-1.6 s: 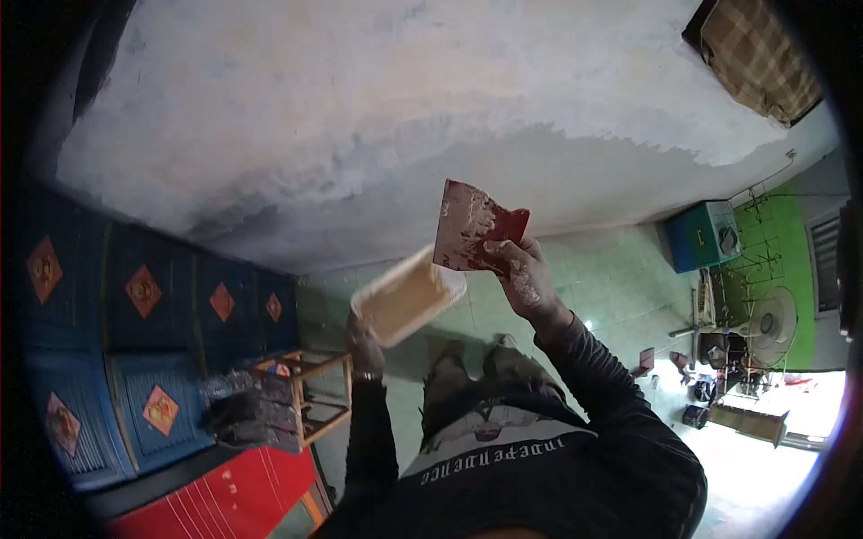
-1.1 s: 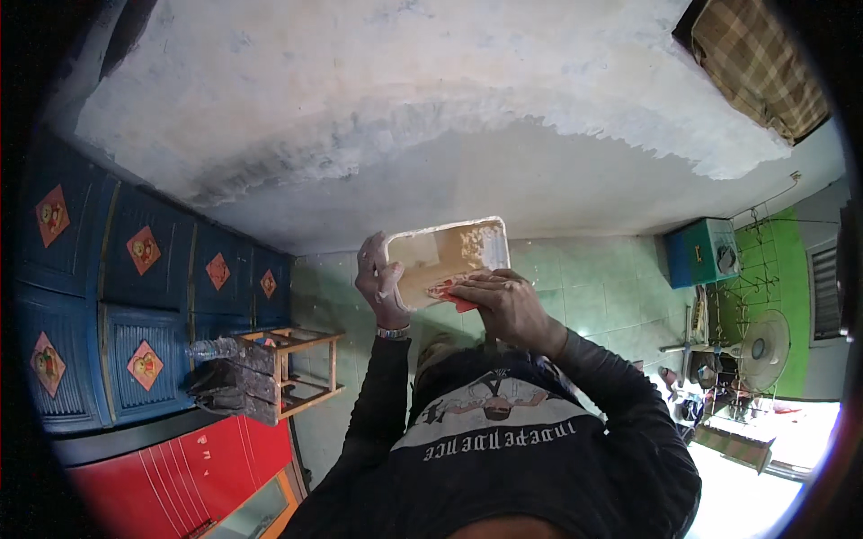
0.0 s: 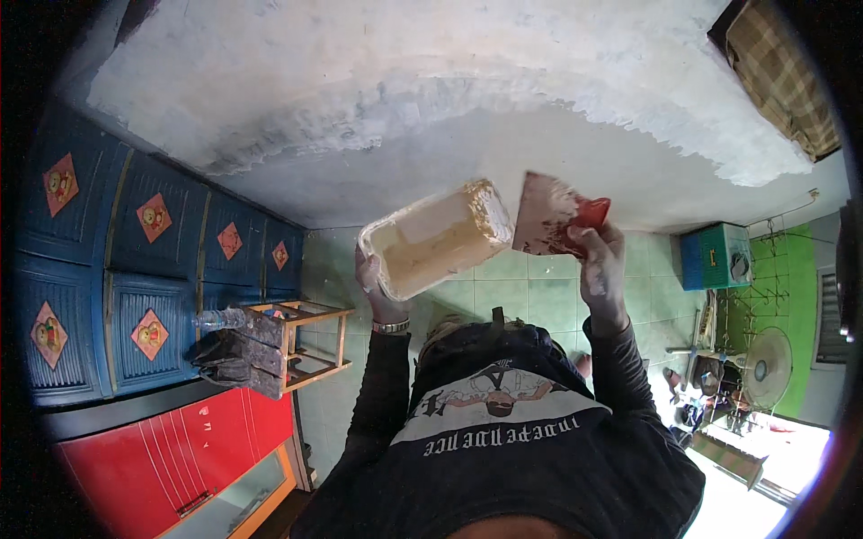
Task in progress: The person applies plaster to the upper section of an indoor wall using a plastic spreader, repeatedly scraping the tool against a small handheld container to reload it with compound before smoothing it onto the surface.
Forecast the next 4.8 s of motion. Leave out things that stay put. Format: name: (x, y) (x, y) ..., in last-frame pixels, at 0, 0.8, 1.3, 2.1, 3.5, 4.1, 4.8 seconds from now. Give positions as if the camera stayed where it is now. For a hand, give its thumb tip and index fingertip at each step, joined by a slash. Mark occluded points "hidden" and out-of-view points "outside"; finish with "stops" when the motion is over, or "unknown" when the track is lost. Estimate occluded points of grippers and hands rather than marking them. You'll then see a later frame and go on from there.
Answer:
red plastic spreader: (556, 216) (586, 231) (480, 211) (486, 240) (495, 239) (479, 249) (492, 253)
rectangular plastic plaster container: (434, 240) (449, 240) (492, 233) (503, 254) (487, 247) (472, 244) (477, 247)
left hand: (366, 256)/(375, 230) (376, 247)/(375, 205) (443, 210)/(422, 170) (465, 227)/(445, 192) (441, 241)/(429, 194) (436, 271)/(400, 200) (413, 224)/(418, 191)
right hand: (571, 231)/(560, 218) (601, 251)/(598, 221) (498, 221)/(465, 200) (490, 249)/(473, 235) (538, 260)/(514, 239) (517, 270)/(500, 245) (501, 238)/(505, 239)

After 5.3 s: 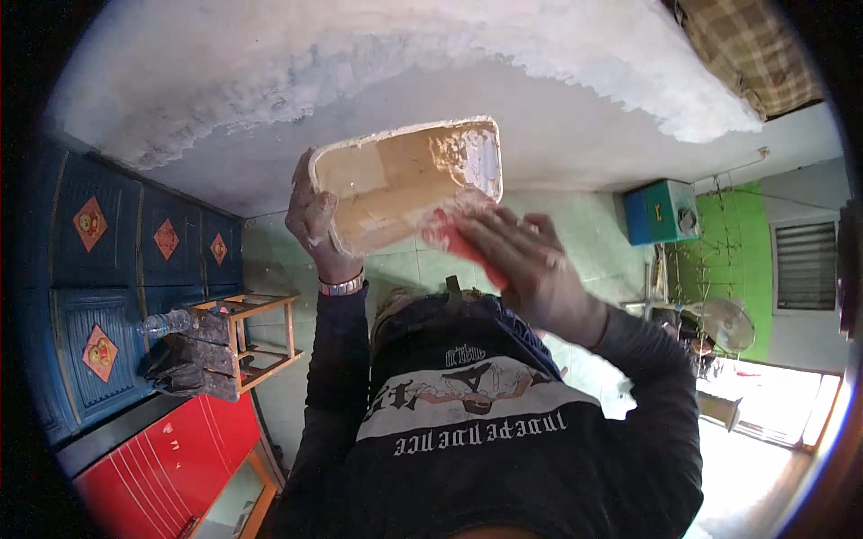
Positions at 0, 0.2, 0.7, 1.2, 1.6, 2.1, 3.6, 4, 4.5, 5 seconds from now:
red plastic spreader: (461, 232) (468, 260) (506, 199) (513, 218) (494, 223) (485, 232) (524, 145) (524, 102) (479, 78) (534, 66)
rectangular plastic plaster container: (405, 185) (392, 182) (414, 197) (432, 203) (436, 206) (427, 206) (415, 176) (412, 171) (376, 231) (322, 261)
left hand: (317, 192)/(319, 155) (302, 196)/(310, 157) (347, 199)/(325, 153) (379, 181)/(364, 146) (402, 184)/(384, 152) (399, 182)/(384, 159) (359, 187)/(363, 175) (365, 191)/(369, 177) (340, 249)/(342, 241) (288, 272)/(290, 266)
right hand: (490, 256)/(463, 219) (487, 289)/(475, 243) (542, 218)/(522, 187) (526, 214)/(516, 202) (487, 211)/(496, 209) (489, 220)/(486, 217) (538, 163)/(533, 145) (536, 121)/(530, 103) (469, 92)/(468, 74) (521, 81)/(543, 62)

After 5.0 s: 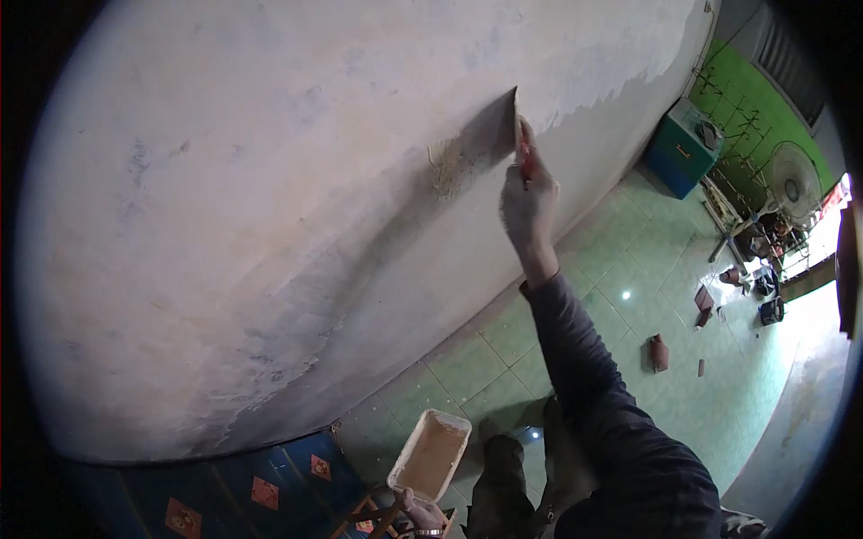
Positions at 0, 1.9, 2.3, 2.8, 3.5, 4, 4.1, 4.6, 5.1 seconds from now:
red plastic spreader: (522, 137) (300, 339) (362, 338) (389, 272) (393, 298) (412, 227) (384, 222) (424, 272) (435, 219)
rectangular plastic plaster container: (430, 457) (441, 486) (462, 489) (471, 478) (475, 481) (498, 466) (501, 460) (497, 464) (506, 449)
left hand: (403, 488)/(401, 475) (426, 521)/(417, 508) (444, 520)/(433, 508) (449, 509)/(440, 494) (456, 510)/(448, 497) (479, 497)/(469, 484) (484, 494)/(474, 482) (481, 495)/(470, 481) (487, 480)/(475, 467)
right hand: (522, 168)/(529, 124) (319, 354)/(283, 341) (386, 351)/(349, 339) (400, 298)/(364, 290) (404, 315)/(380, 302) (421, 252)/(391, 239) (404, 244)/(367, 233) (435, 287)/(413, 271) (445, 246)/(417, 230)

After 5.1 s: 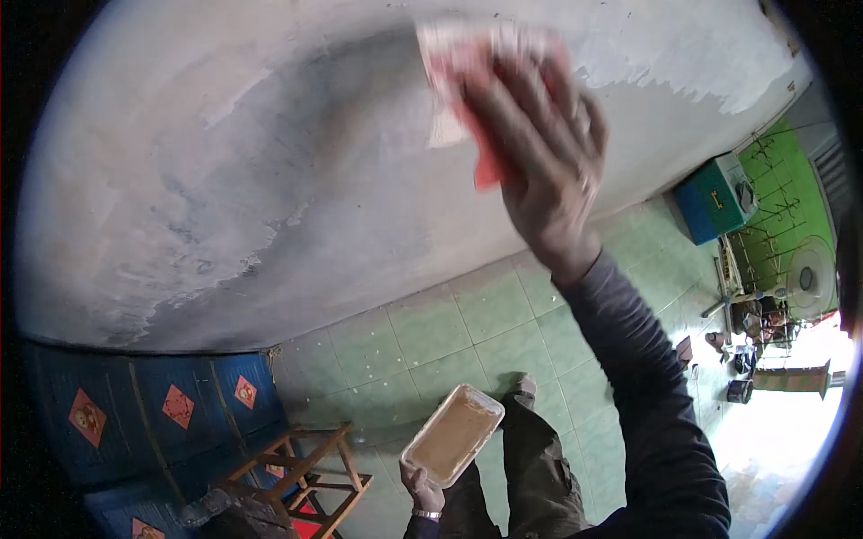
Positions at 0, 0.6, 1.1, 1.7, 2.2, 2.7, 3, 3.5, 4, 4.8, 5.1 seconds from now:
red plastic spreader: (488, 90) (470, 212) (533, 182) (506, 184) outside hidden outside (437, 212) (487, 195) (456, 237) (553, 143)
rectangular plastic plaster container: (453, 435) (485, 430) (504, 415) (506, 406) (490, 413) (418, 426) (406, 434) (417, 432) (429, 442) (419, 449) (455, 439)
left hand: (422, 466)/(411, 445) (460, 462)/(447, 443) (478, 449)/(462, 426) (478, 438)/(460, 421) (462, 450)/(446, 438) (393, 462)/(377, 439) (376, 470)/(366, 448) (389, 461)/(378, 449) (395, 465)/(382, 447) (392, 479)/(380, 461) (421, 475)/(407, 453)
right hand: (484, 138)/(461, 88) (476, 231)/(456, 197) (540, 205)/(522, 170) (513, 206)/(487, 172) unknown

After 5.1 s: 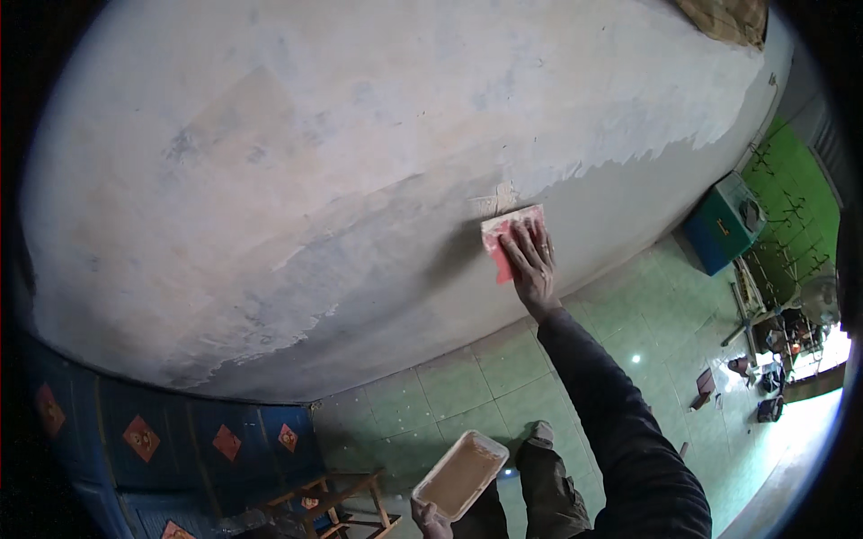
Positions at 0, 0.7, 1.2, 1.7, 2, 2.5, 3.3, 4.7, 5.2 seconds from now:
red plastic spreader: (512, 239) (398, 122) (500, 249) (532, 128) (492, 66) (496, 300) (537, 153) (493, 262) (362, 262)
rectangular plastic plaster container: (460, 476) (488, 467) (464, 469) (509, 464) (509, 458) (498, 476) (529, 450) (503, 462) (479, 471)
left hand: (429, 504)/(420, 487) (458, 495)/(451, 475) (440, 493)/(430, 479) (481, 488)/(468, 469) (483, 485)/(471, 467) (468, 512)/(464, 497) (502, 476)/(489, 460) (479, 489)/(470, 475) (453, 499)/(445, 485)
right hand: (509, 260)/(502, 236) (437, 153)/(394, 99) (512, 268)/(500, 242) (552, 154)/(540, 112) (524, 89)/(502, 31) (515, 308)/(500, 286) (553, 174)/(535, 143) (507, 273)/(485, 254) (390, 257)/(349, 238)

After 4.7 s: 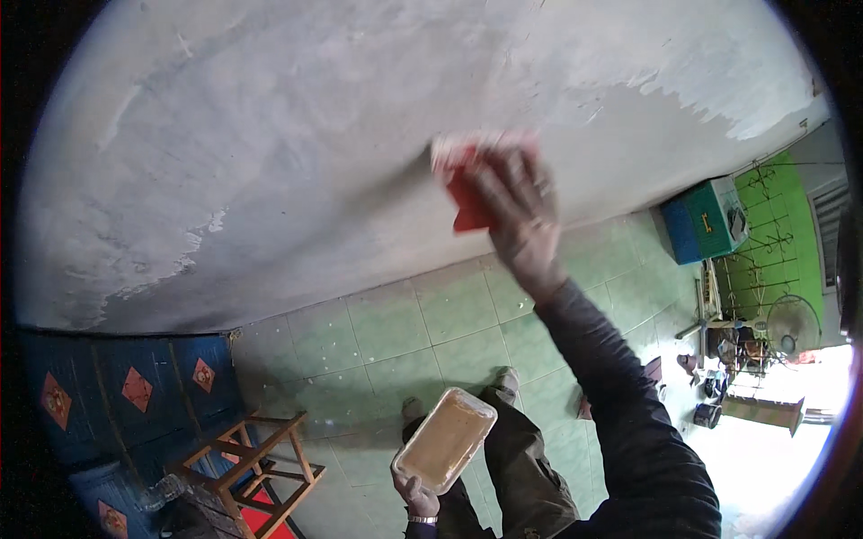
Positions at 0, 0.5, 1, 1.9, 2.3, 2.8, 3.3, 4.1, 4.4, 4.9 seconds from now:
red plastic spreader: (481, 175) (249, 111) (218, 49) (250, 249) (307, 177) (206, 312) (234, 287) (213, 268) (231, 296) (210, 287)
rectangular plastic plaster container: (445, 441) (416, 449) (379, 464) (369, 465) (365, 476) (318, 480) (320, 484) (297, 480) (302, 485) (314, 489)
left hand: (415, 474)/(403, 450) (385, 484)/(374, 460) (356, 496)/(345, 473) (347, 499)/(338, 477) (341, 508)/(334, 486) (292, 507)/(285, 486) (293, 511)/(285, 487) (267, 503)/(265, 484) (271, 507)/(268, 487) (284, 511)/(283, 492)
right hand: (495, 196)/(475, 159) (308, 105)/(228, 48) (263, 68)/(171, 26) (278, 271)/(241, 254) (307, 232)/(293, 182) (235, 322)/(204, 296) (258, 298)/(227, 274) (229, 287)/(204, 265) (245, 310)/(215, 295) (234, 300)/(196, 290)

